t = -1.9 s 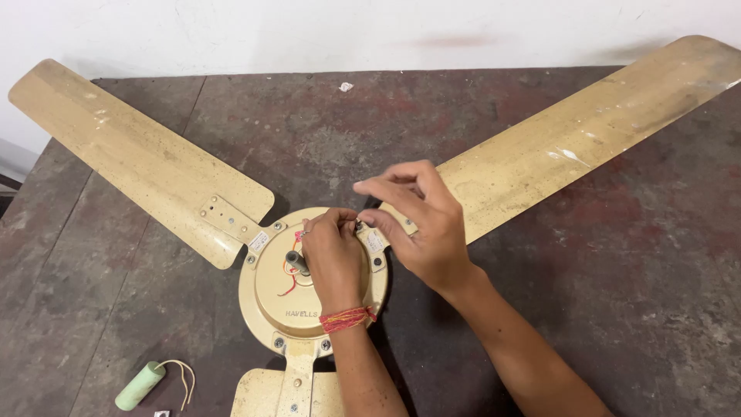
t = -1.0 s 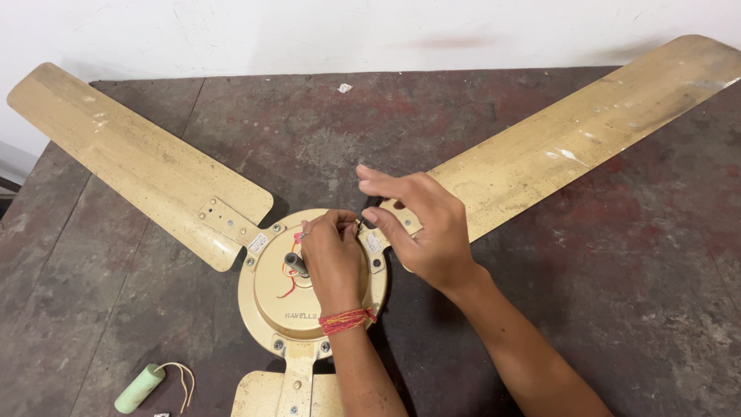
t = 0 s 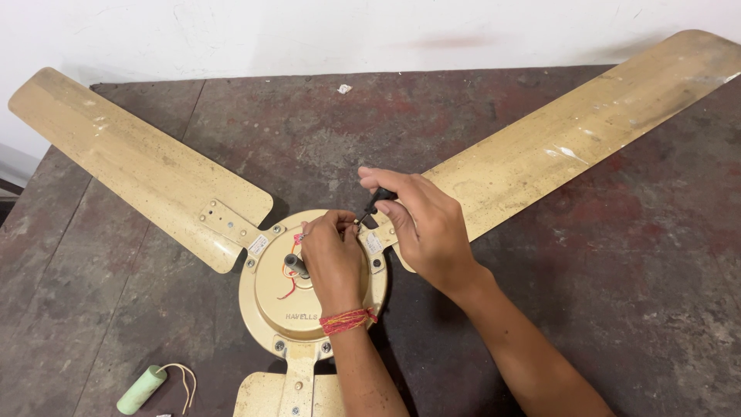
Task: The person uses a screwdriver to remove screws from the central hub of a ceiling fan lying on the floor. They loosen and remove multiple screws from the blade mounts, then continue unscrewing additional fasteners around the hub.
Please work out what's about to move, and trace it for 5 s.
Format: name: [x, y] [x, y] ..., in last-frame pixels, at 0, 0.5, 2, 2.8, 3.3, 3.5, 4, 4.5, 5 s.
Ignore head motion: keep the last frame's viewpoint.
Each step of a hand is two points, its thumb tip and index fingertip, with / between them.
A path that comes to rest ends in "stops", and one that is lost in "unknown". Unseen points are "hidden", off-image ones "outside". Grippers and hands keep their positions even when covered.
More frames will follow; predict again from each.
left hand: [351, 225]/[351, 221] [350, 226]/[350, 220] [356, 226]/[354, 222] [357, 230]/[354, 222] [358, 230]/[355, 222] [358, 233]/[354, 224] [351, 232]/[353, 221] [301, 201]/[309, 181] [238, 246]/[248, 228]
right hand: [378, 198]/[368, 173] [381, 199]/[373, 173] [376, 201]/[366, 173] [367, 212]/[365, 180] [363, 211]/[363, 175] [385, 193]/[375, 163] [371, 201]/[361, 176] [377, 199]/[376, 172] [371, 201]/[378, 159]

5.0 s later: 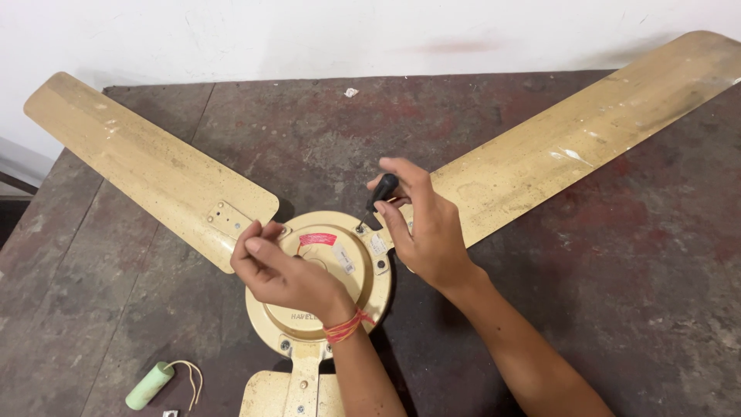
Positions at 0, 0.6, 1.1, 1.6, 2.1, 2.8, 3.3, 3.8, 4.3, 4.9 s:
black-handled screwdriver: [380, 196] [381, 200] [377, 200] [372, 203] [376, 204] [382, 200] [369, 210] [373, 205] [375, 206] [382, 201]
left hand: [246, 242]/[256, 224] [257, 255]/[258, 236] [356, 230]/[360, 221] [361, 227]/[361, 223] [367, 226]/[362, 223] [368, 229]/[362, 224] [362, 228]/[362, 227] [364, 229]/[364, 222] stops
right hand: [377, 199]/[384, 158] [378, 210]/[366, 167] [375, 206]/[373, 159] [364, 216]/[364, 165] [371, 216]/[368, 172] [374, 207]/[379, 164] [361, 217]/[360, 179] [365, 209]/[360, 173] [366, 208]/[365, 175] [369, 204]/[378, 171]

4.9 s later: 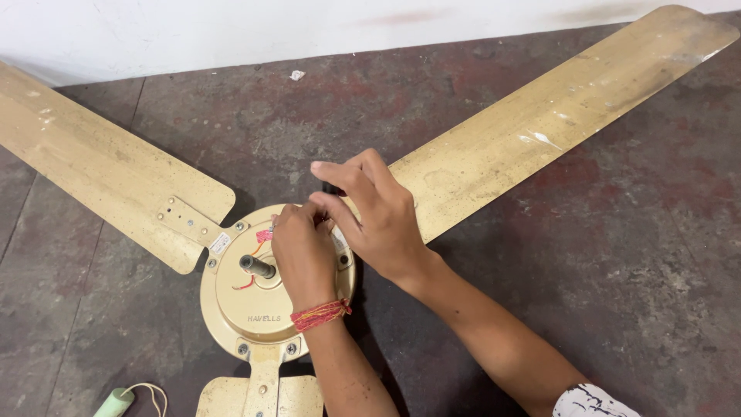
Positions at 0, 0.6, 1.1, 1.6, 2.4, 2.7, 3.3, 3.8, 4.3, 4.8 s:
black-handled screwdriver: [329, 192] [325, 192] [316, 197] [318, 197] [319, 193] [321, 193] [325, 194] [311, 203] [316, 195] [318, 196]
right hand: [316, 197]/[319, 161] [320, 196]/[316, 168] [313, 206]/[309, 168] [311, 204]/[306, 166] [316, 202]/[315, 160] [322, 194]/[313, 157] [322, 196]/[316, 162] [310, 211]/[298, 177] [320, 195]/[301, 161] [312, 200]/[304, 164]

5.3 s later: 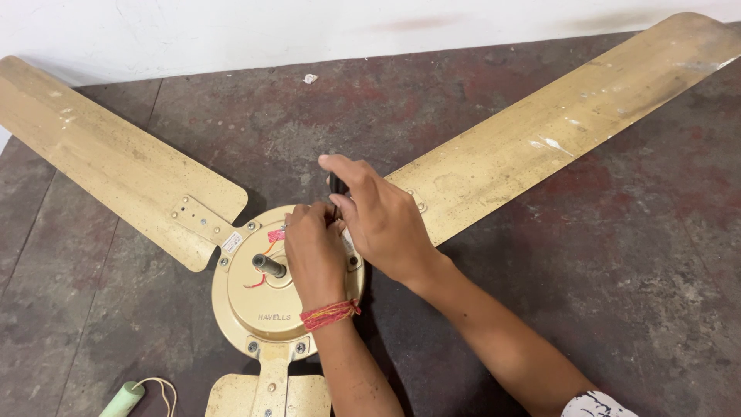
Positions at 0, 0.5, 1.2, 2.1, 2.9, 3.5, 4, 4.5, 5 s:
black-handled screwdriver: [337, 191] [326, 198] [324, 197] [342, 187] [413, 174] [400, 181] [385, 191] [376, 192] [374, 194]
left hand: [337, 220]/[331, 216] [333, 220]/[330, 217] [334, 220]/[331, 215] [335, 218]/[331, 215] [323, 186]/[334, 174] [327, 191]/[337, 190] [346, 206]/[332, 184] [322, 200]/[317, 200] [323, 198]/[318, 194]
right hand: [332, 197]/[330, 156] [317, 205]/[312, 166] [325, 204]/[310, 162] [335, 190]/[333, 147] [386, 149]/[375, 140] [350, 183]/[351, 175] [344, 193]/[348, 196] [327, 208]/[328, 194] [331, 198]/[337, 191]

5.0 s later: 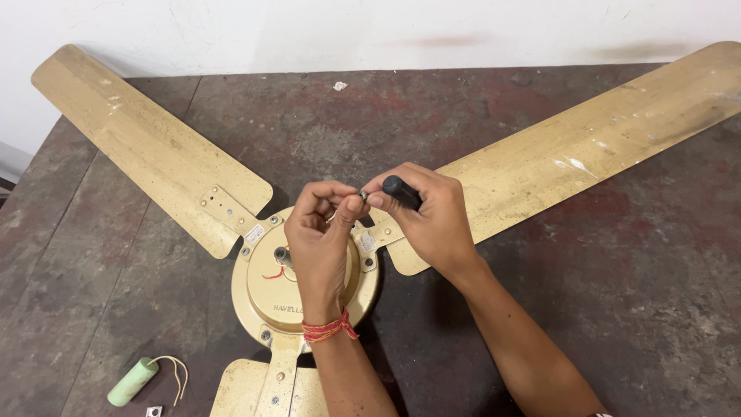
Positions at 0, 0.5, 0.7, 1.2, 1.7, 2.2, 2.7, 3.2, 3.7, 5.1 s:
black-handled screwdriver: [406, 197] [420, 192] [420, 190] [431, 187] [435, 191] [432, 195] [434, 189] [433, 187] [429, 190] [415, 196]
small metal screw: [362, 196] [366, 197] [368, 200] [375, 198] [404, 175] [412, 191] [378, 192] [373, 191] [383, 185] [375, 200]
left hand: [359, 197]/[354, 193] [370, 203]/[366, 185] [375, 206]/[367, 192] [360, 202]/[368, 197] [358, 195]/[356, 186] [378, 209]/[368, 192] [377, 208]/[366, 194] [289, 189]/[296, 185] [293, 188]/[303, 184] [386, 209]/[370, 192]
right hand: [366, 198]/[371, 192] [374, 196]/[378, 200] [373, 192]/[380, 197] [381, 199]/[380, 191] [416, 171]/[417, 188] [417, 187]/[414, 202] [386, 188]/[384, 188] [380, 196]/[382, 182] [396, 178]/[383, 182] [382, 180]/[385, 207]

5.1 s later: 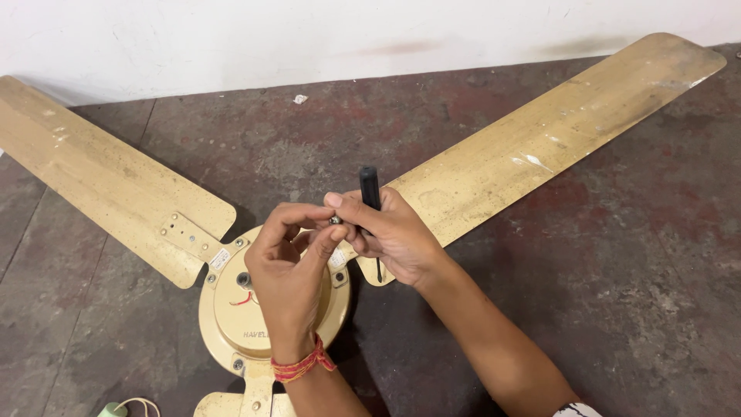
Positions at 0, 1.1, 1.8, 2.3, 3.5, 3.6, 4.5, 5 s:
black-handled screwdriver: [373, 212] [406, 215] [430, 211] [436, 207] [436, 205] [438, 202] [386, 202] [339, 258]
small metal screw: [335, 219] hidden hidden hidden [410, 341] stops
left hand: [345, 228]/[327, 212] [318, 202]/[301, 205] [381, 324]/[377, 315] [376, 340]/[379, 337] [412, 328]/[402, 320] [392, 308]/[385, 300] [250, 275]/[234, 256] [252, 273]/[231, 254]
right hand: [338, 199]/[344, 225] [394, 162]/[382, 195] [424, 148]/[410, 184] [429, 147]/[416, 181] [428, 147]/[415, 182] [430, 145]/[413, 176] [379, 162]/[375, 171] [330, 287]/[315, 260]

